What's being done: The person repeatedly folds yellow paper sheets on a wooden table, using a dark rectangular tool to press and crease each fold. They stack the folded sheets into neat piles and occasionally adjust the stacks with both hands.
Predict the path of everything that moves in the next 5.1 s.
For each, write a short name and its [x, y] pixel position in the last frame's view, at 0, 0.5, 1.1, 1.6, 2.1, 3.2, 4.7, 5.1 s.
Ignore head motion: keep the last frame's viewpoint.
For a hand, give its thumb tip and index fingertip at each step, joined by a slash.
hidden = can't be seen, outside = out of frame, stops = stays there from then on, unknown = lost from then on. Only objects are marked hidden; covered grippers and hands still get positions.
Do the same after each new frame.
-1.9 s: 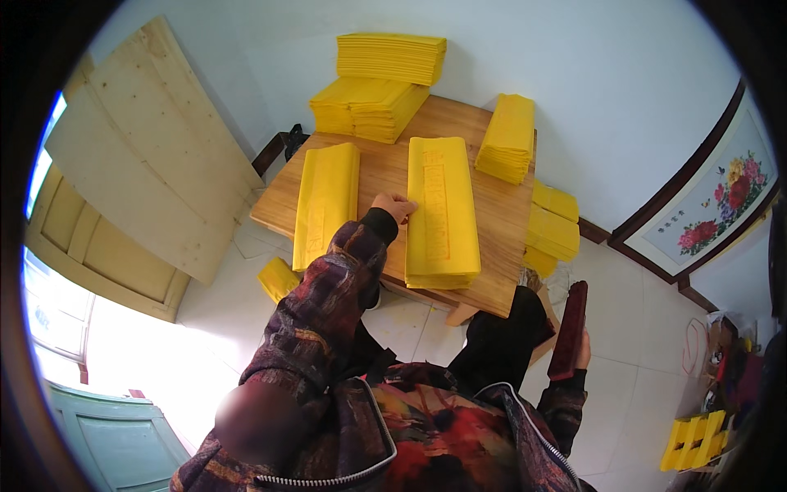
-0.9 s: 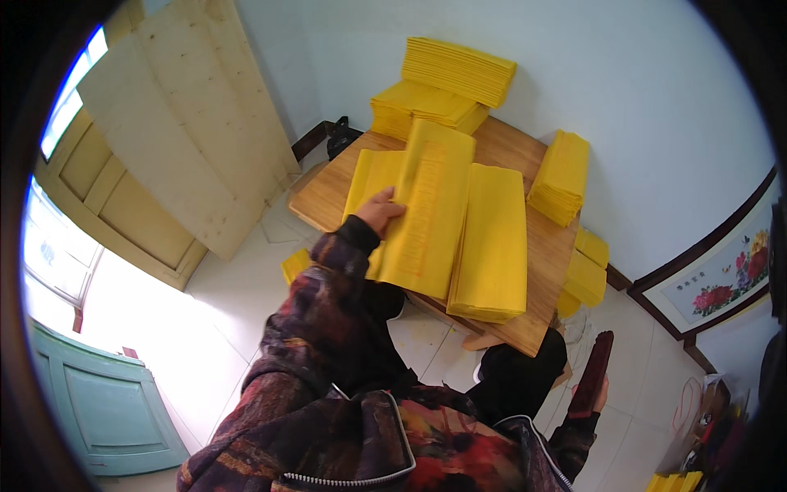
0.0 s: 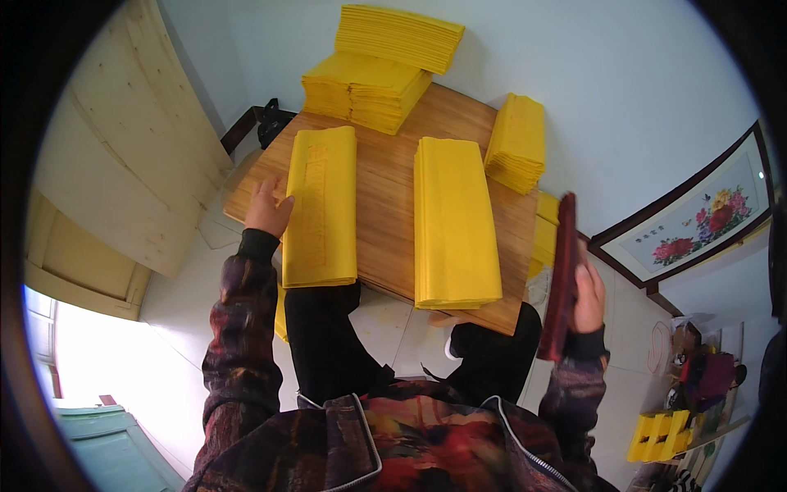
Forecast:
dark red wooden stamp block: [559, 278] [466, 211] [452, 221] [450, 222] [478, 194] [561, 341] [569, 291] [471, 212]
folded yellow paper sheet: [456, 220] [456, 220] [456, 220] [456, 220] [456, 220] [446, 209] [323, 205] [322, 207]
left hand: [287, 198]/[278, 178] [427, 315]/[432, 294] [472, 339]/[490, 318] [472, 340]/[484, 328] [472, 336]/[491, 312] [420, 206]/[418, 206] [290, 204]/[284, 181] [443, 327]/[453, 316]
right hand: [584, 265]/[573, 249] [465, 197]/[483, 174] [449, 210]/[466, 187] [447, 208]/[463, 199] [492, 173]/[495, 185] [577, 337]/[564, 330] [591, 281]/[579, 264] [472, 199]/[487, 171]

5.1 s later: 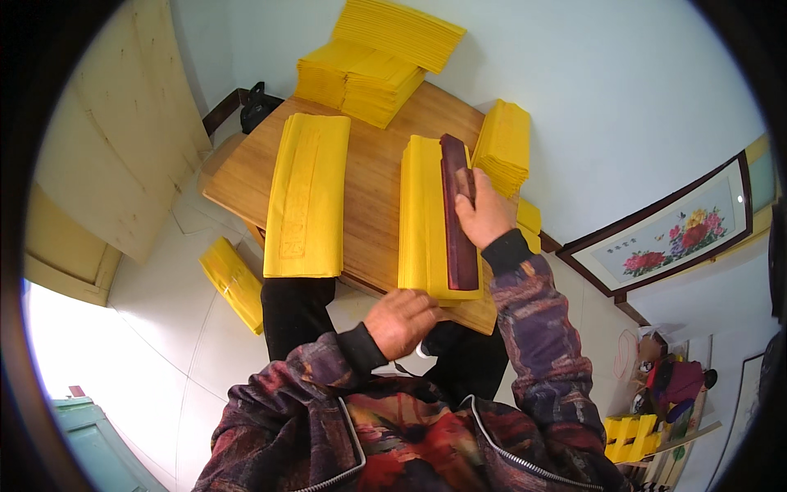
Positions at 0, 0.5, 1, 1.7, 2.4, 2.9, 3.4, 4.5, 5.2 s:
dark red wooden stamp block: [459, 212] [436, 219] [434, 221] [429, 212] [534, 345] [522, 343] [529, 343] [517, 260] [436, 213]
folded yellow paper sheet: [441, 218] [441, 218] [441, 218] [441, 218] [441, 218] [439, 214] [427, 202] [315, 189] [315, 189]
left hand: [427, 324]/[438, 313] [433, 322]/[441, 304] [434, 319]/[441, 307] [445, 328]/[456, 303] [403, 215]/[392, 205] [396, 208]/[389, 204] [387, 206]/[389, 183] [270, 182]/[264, 156] [414, 327]/[422, 312]
right hand: [461, 198]/[477, 173] [434, 209]/[449, 182] [430, 211]/[447, 183] [428, 193]/[443, 179] [549, 345]/[538, 336] [536, 342]/[525, 330] [543, 339]/[531, 335] [534, 244]/[528, 226] [432, 202]/[445, 174]

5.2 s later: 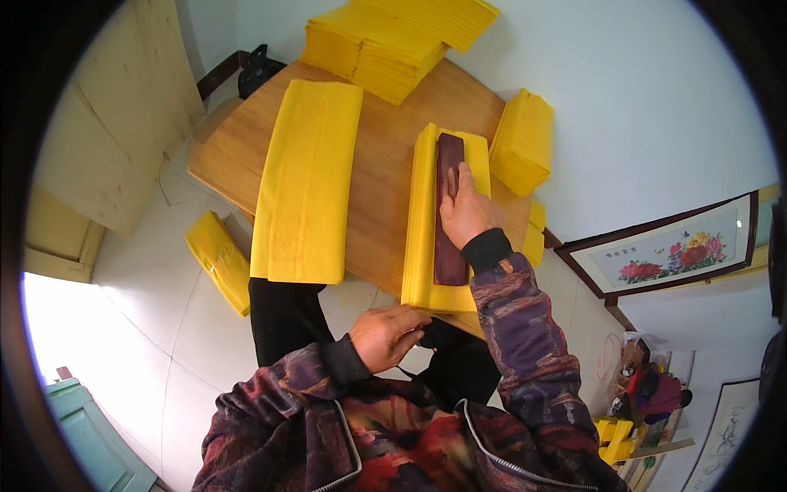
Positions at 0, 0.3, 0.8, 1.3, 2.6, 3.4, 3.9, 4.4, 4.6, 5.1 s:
dark red wooden stamp block: [450, 209] [445, 212] [439, 211] [438, 210] [518, 350] [530, 348] [535, 350] [552, 310] [520, 249] [540, 279]
folded yellow paper sheet: [446, 218] [446, 218] [446, 218] [446, 218] [426, 201] [361, 160] [297, 161] [309, 168] stops
left hand: [418, 336]/[427, 321] [445, 350]/[467, 334] [454, 335]/[467, 319] [456, 331]/[466, 315] [405, 204]/[393, 195] [324, 193]/[321, 153] [266, 178]/[272, 155] [301, 204]/[303, 166] [419, 325]/[433, 311] [431, 240]/[423, 196]
right hand: [447, 196]/[464, 166] [442, 198]/[462, 169] [437, 201]/[452, 172] [436, 196]/[452, 169] [533, 348]/[525, 339] [544, 350]/[533, 343] [545, 353]/[541, 344] [573, 306]/[566, 285] [539, 237]/[536, 236] [553, 273]/[552, 268]

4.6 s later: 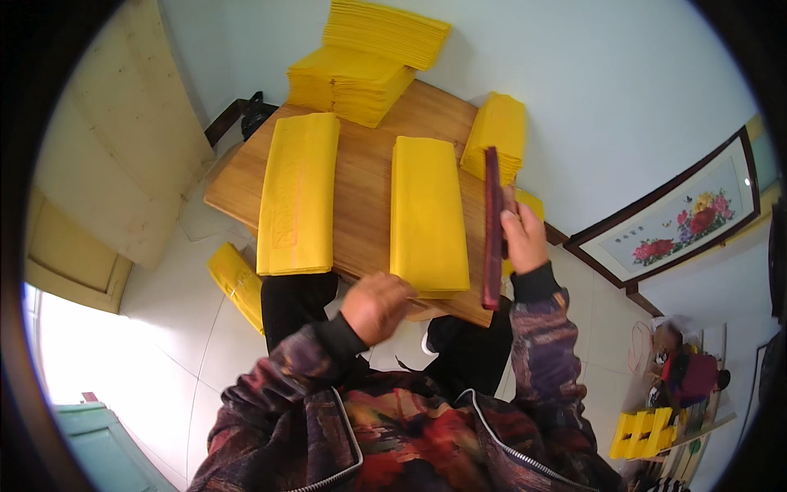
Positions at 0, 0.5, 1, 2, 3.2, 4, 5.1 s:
dark red wooden stamp block: [492, 229] [527, 260] [549, 317] [473, 343] [541, 319] [466, 195] [446, 187]
left hand: [403, 306]/[413, 291] [411, 235]/[397, 197] [427, 257]/[423, 202] [401, 244]/[384, 207] [394, 238]/[379, 216] [412, 237]/[397, 206] [423, 235]/[402, 195]
right hand: [506, 213]/[506, 214] [538, 252]/[538, 248] [561, 313]/[561, 316] [473, 340]/[480, 345] [550, 318]/[547, 315] [478, 183]/[473, 176] [464, 172]/[454, 168]

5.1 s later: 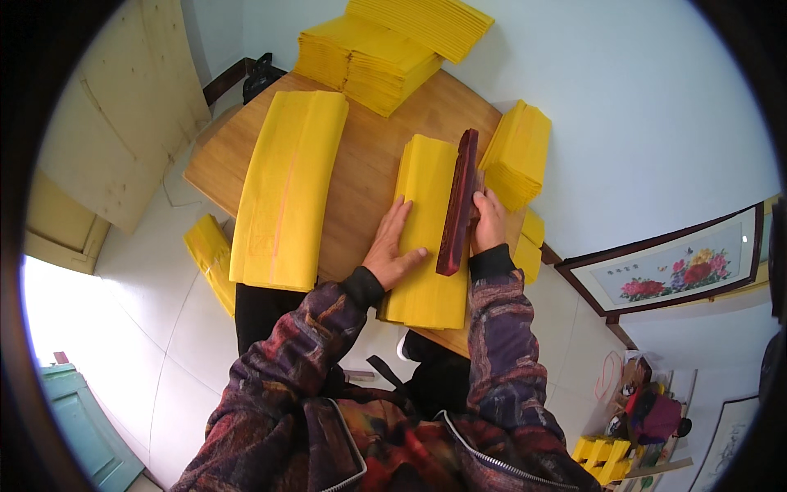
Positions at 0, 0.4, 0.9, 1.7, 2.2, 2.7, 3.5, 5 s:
dark red wooden stamp block: [457, 203] [458, 202] [465, 199] [439, 218] [435, 221] [429, 223] [422, 222] [472, 219]
left hand: [422, 254]/[407, 203] [432, 293]/[407, 225] [428, 292]/[404, 226] [432, 289]/[398, 224] [432, 291]/[399, 224] [422, 309]/[398, 240] [418, 307]/[397, 242] [394, 219]/[390, 218]
right hand: [481, 191]/[471, 183] [479, 192]/[469, 184] [488, 190]/[477, 183] [443, 203]/[459, 198] [437, 203]/[455, 199] [428, 204]/[443, 200] [420, 209]/[435, 209] [492, 215]/[476, 209]

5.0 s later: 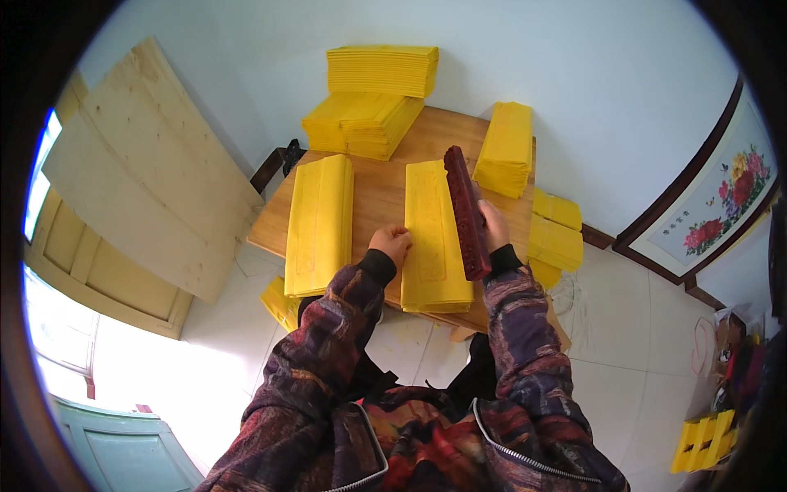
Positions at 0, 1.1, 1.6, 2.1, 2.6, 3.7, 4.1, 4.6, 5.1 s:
dark red wooden stamp block: [466, 213] [465, 218] [472, 220] [518, 241] [519, 259] [447, 223] [439, 233] stops
folded yellow paper sheet: [437, 234] [435, 233] [437, 231] [351, 208] [313, 223] [320, 230] stops
left hand: [410, 235]/[409, 237] [412, 231]/[410, 231] [427, 241]/[421, 220] [337, 228]/[332, 196] [298, 235]/[300, 212] [423, 316]/[417, 276] [430, 317]/[422, 281] [444, 332]/[457, 311] [451, 333]/[456, 309]
right hand: [481, 203]/[469, 204] [479, 207]/[468, 203] [488, 210]/[474, 211] [533, 236]/[519, 230] [541, 252]/[518, 253] [445, 212]/[459, 209] [434, 223]/[448, 218] [434, 228]/[449, 220] [429, 232]/[445, 226]

